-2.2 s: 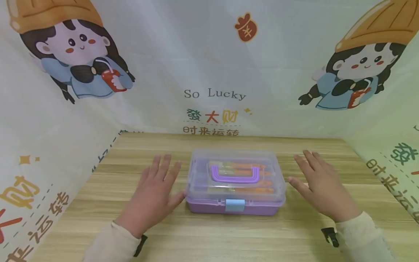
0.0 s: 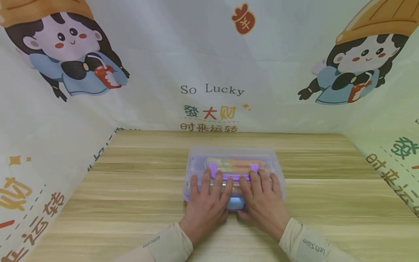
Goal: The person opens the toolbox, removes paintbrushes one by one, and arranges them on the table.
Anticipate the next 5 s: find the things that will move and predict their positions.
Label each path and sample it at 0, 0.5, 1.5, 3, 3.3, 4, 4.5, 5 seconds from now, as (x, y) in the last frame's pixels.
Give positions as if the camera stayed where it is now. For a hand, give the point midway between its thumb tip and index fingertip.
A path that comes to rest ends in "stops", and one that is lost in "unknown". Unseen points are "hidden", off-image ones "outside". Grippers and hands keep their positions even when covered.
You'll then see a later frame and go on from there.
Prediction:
left hand: (223, 188) (223, 188) (225, 195) (211, 178) (211, 172) (210, 170) (212, 176) (218, 181)
right hand: (233, 189) (233, 190) (234, 195) (248, 179) (249, 176) (256, 161) (257, 144) (255, 132)

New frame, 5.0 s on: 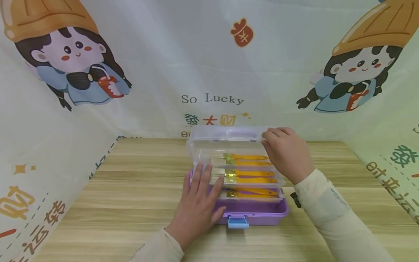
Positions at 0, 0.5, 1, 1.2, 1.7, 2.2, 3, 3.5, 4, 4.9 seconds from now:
orange-handled paintbrush: (244, 192) (244, 192) (244, 192) (244, 192) (244, 192) (244, 192) (244, 192) (244, 192) (240, 171) (240, 169)
right hand: (255, 140) (245, 151) (234, 173) (234, 169) (234, 164) (233, 155) (230, 148) (226, 155) (228, 164) (229, 165)

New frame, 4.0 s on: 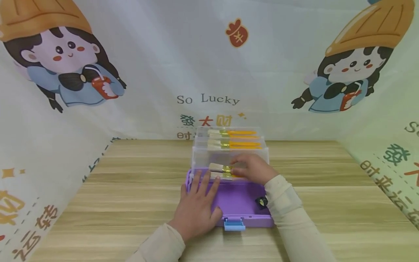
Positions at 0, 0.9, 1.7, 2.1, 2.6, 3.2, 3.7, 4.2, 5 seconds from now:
orange-handled paintbrush: (236, 170) (236, 168) (234, 164) (234, 162) (238, 157) (272, 152) (296, 158) (299, 169) (299, 172)
right hand: (224, 165) (225, 166) (224, 162) (223, 162) (229, 156) (259, 151) (282, 157) (284, 167) (284, 166)

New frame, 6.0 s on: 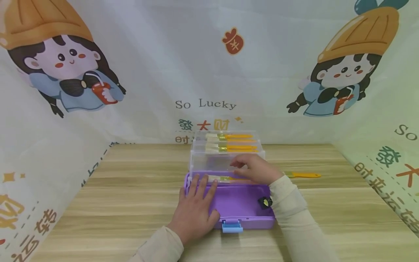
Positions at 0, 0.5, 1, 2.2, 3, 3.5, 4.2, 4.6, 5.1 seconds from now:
orange-handled paintbrush: (234, 180) (234, 180) (234, 179) (234, 175) (234, 169) (236, 167) (243, 164) (253, 162) (275, 162)
right hand: (226, 167) (222, 170) (223, 171) (222, 173) (222, 168) (224, 166) (231, 164) (240, 162) (261, 161)

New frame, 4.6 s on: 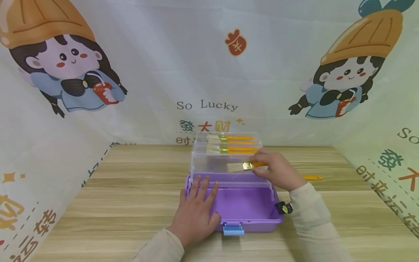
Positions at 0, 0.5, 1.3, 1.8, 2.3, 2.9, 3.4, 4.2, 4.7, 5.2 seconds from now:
orange-handled paintbrush: (255, 164) (277, 164) (303, 182) (301, 185) stops
right hand: (242, 164) (263, 163) (288, 180) (285, 181) (285, 182) (284, 177) (266, 156) (226, 152) (222, 153) (221, 154)

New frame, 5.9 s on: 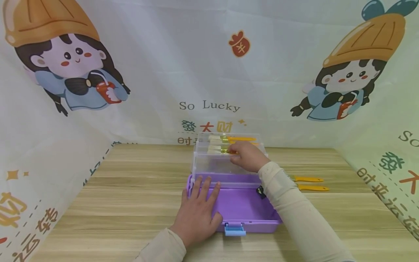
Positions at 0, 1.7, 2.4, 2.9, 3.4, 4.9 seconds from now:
orange-handled paintbrush: (234, 151) (233, 152) (234, 152) (234, 151) (238, 150) (291, 172)
right hand: (223, 155) (221, 154) (221, 152) (222, 152) (224, 151) (274, 170)

